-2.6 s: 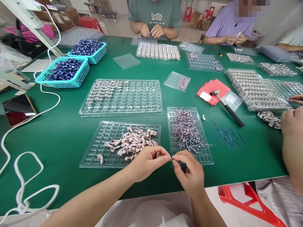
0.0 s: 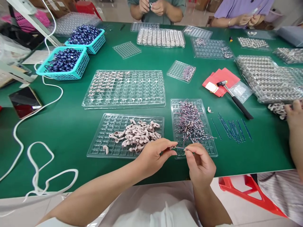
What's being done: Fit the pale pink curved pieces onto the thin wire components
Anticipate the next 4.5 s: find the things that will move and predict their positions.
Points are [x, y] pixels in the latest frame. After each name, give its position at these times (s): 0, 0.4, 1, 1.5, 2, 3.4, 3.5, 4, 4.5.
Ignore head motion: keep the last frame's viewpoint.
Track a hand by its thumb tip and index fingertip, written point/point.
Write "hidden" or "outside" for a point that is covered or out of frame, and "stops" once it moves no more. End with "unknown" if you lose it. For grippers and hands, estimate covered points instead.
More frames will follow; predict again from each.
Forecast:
left hand: [175, 152]/[179, 146] [176, 153]/[177, 147] [174, 150]/[174, 147] [172, 148]/[174, 147] [169, 146]/[174, 144] [175, 151]/[180, 150] stops
right hand: [188, 152]/[187, 151] [186, 153]/[185, 151] [183, 153]/[182, 152] [179, 152]/[177, 152] [176, 152]/[175, 150] [182, 153]/[180, 150] stops

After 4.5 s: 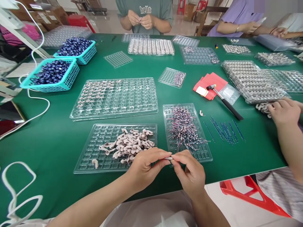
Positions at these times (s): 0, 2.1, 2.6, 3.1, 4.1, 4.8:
pale pink curved piece: [169, 158] [84, 140] [85, 96] hidden hidden hidden
pale pink curved piece: hidden hidden hidden hidden [173, 154] [166, 151]
left hand: [167, 161]/[174, 158] [98, 138]/[99, 139] [92, 99]/[89, 96] [101, 96]/[97, 95] [171, 157]/[175, 156] [166, 151]/[172, 155]

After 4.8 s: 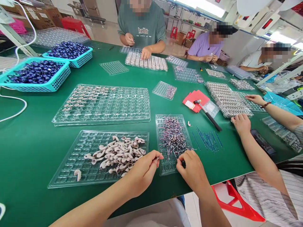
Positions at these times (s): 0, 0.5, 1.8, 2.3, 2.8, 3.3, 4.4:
pale pink curved piece: [157, 158] [157, 158] [154, 160] [153, 162] [150, 164] [148, 161] [153, 161]
thin wire component: hidden [176, 155] [169, 161] [166, 162] [163, 164] [160, 165] [167, 167]
left hand: [158, 159]/[162, 163] [161, 159]/[162, 163] [167, 168]/[166, 161] [165, 166]/[164, 165] [160, 165]/[161, 171] [160, 164]/[159, 172] [166, 166]/[160, 170]
right hand: [181, 159]/[181, 164] [179, 157]/[175, 154] [171, 158]/[167, 156] [169, 163]/[169, 161] [167, 169]/[162, 163] [164, 169]/[162, 166] [173, 166]/[170, 166]

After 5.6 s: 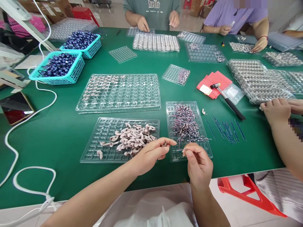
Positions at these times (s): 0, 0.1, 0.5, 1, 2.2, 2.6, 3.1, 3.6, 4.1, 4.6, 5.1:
pale pink curved piece: [165, 144] [165, 144] [168, 149] [169, 149] [171, 149] [171, 148] [174, 147] [174, 148] [174, 149] [174, 150] [175, 151]
thin wire component: [180, 151] [181, 150] [182, 148] [178, 149] [173, 149] hidden hidden hidden hidden hidden hidden
left hand: [171, 148]/[176, 147] [170, 147]/[176, 143] [173, 152]/[177, 149] [174, 152]/[178, 147] [170, 148]/[175, 143] [170, 149]/[177, 141] [172, 148]/[175, 145] [172, 150]/[177, 149] [171, 151]/[178, 150] [172, 151]/[179, 150] [173, 154]/[178, 151]
right hand: [188, 152]/[186, 152] [189, 151]/[187, 150] [187, 153]/[187, 150] [183, 155]/[182, 152] [176, 153]/[173, 150] [174, 152]/[172, 151] [179, 154]/[177, 147] [180, 153]/[178, 149] [180, 154]/[177, 150] [180, 153]/[178, 151] [180, 155]/[179, 153]

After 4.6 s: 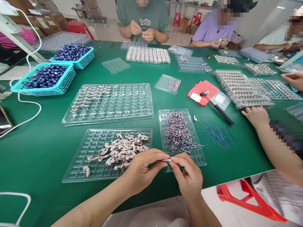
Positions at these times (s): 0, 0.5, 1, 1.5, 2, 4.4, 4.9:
pale pink curved piece: [167, 160] [168, 161] [168, 163] [168, 163] [165, 159] [77, 102] hidden
left hand: [164, 162]/[171, 160] [166, 165]/[170, 161] [167, 166]/[172, 163] [167, 165]/[172, 164] [166, 156]/[167, 156] [83, 103]/[80, 104] [152, 153]/[154, 140]
right hand: [173, 163]/[171, 161] [173, 165]/[172, 163] [173, 166]/[171, 165] [174, 167]/[171, 164] [175, 165]/[174, 156] [172, 165]/[169, 160] [200, 159]/[198, 156]

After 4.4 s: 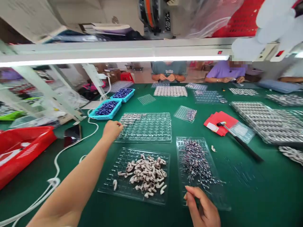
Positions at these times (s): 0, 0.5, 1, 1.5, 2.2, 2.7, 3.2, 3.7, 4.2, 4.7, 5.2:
pale pink curved piece: hidden [169, 171] [184, 189] [182, 189] [178, 186] [174, 182] stops
thin wire component: hidden hidden hidden [208, 192] [193, 192] [189, 185] [184, 191] [183, 189] [183, 191] [186, 193] [188, 192]
left hand: [124, 126]/[122, 126] [171, 173]/[173, 163] [188, 191]/[187, 195] [185, 191]/[186, 194] [190, 192]/[189, 193] [188, 189]/[183, 194] [184, 192]/[181, 195] [180, 187]/[178, 195] [182, 189]/[179, 196] stops
right hand: [189, 195]/[186, 189] [220, 195]/[217, 190] [212, 191]/[210, 192] [213, 193]/[213, 198] [197, 192]/[197, 197] [192, 195]/[189, 185] [189, 197]/[184, 191] [188, 197]/[182, 190] [188, 195]/[185, 193] [192, 195]/[190, 195] [195, 194]/[193, 193]

